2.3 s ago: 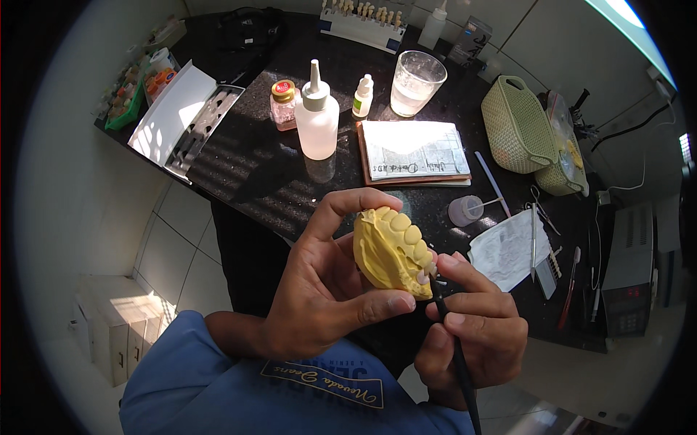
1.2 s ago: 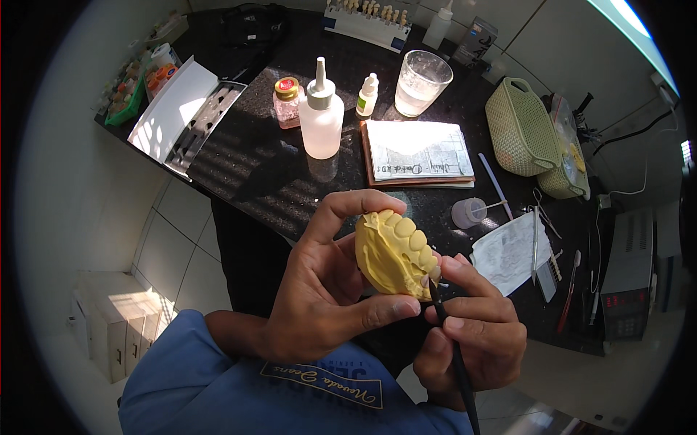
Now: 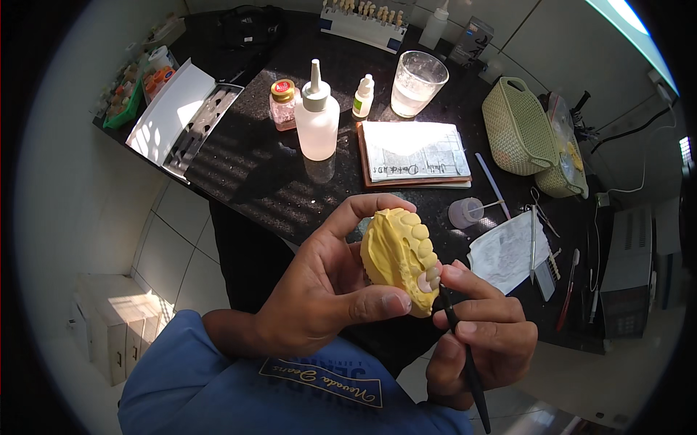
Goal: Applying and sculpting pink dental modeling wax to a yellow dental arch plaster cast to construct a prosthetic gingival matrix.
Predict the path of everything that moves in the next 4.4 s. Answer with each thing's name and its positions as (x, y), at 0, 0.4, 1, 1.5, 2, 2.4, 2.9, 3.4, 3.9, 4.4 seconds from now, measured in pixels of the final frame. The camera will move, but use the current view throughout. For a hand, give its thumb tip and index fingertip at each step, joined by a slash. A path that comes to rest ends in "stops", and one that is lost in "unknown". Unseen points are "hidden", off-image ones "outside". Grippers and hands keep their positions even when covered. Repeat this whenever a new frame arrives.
yellow dental plaster cast: (400, 259) (405, 261) (405, 261) (412, 272) (412, 273) (408, 269) stops
left hand: (415, 302)/(399, 201) (416, 292)/(410, 205) (413, 299)/(406, 206) (391, 277)/(430, 227) (413, 288)/(425, 220) (406, 300)/(417, 211) (399, 308)/(423, 214) (415, 306)/(413, 207) (397, 313)/(425, 211) (396, 318)/(424, 206)
right hand: (421, 335)/(463, 320) (418, 329)/(457, 317) (428, 341)/(462, 321) (435, 345)/(467, 324) (431, 341)/(472, 327) (424, 344)/(467, 330) (422, 349)/(461, 335) stops

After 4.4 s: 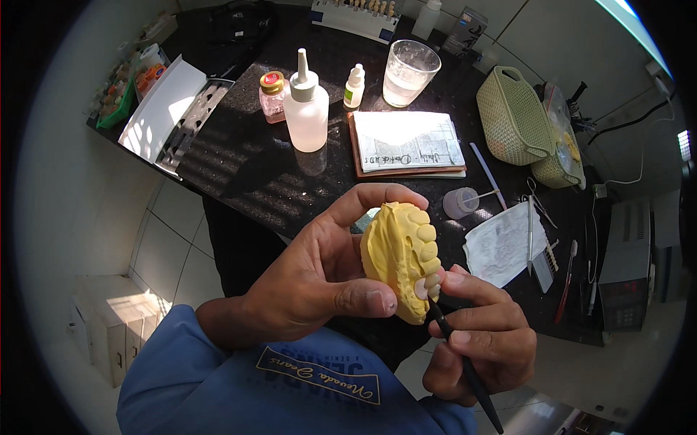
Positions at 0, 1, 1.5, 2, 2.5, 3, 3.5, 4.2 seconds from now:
yellow dental plaster cast: (400, 259) (402, 247) (420, 269) (390, 251) (387, 259) (374, 268) stops
black-handled sculpting tool: (463, 358) (468, 310) (494, 269) (484, 285) (444, 320) (438, 330) (435, 334) (433, 338)
left hand: (387, 311)/(415, 196) (408, 280)/(395, 187) (387, 258)/(398, 241) (409, 298)/(414, 230) (396, 278)/(410, 221) (394, 274)/(413, 224) unknown
right hand: (416, 346)/(457, 330) (408, 293)/(451, 251) (451, 271)/(449, 239) (456, 265)/(466, 236) (409, 318)/(448, 302) (407, 324)/(444, 311) (399, 329)/(438, 318) (405, 336)/(438, 322)

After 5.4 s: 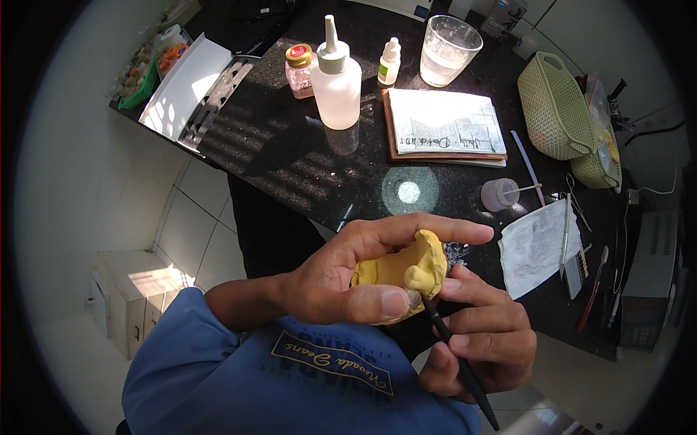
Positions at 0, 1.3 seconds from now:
yellow dental plaster cast: (405, 273) (431, 217)
black-handled sculpting tool: (456, 353) (533, 229)
left hand: (415, 303)/(469, 229) (441, 216)/(440, 193)
right hand: (414, 347)/(456, 341) (526, 261)/(541, 245)

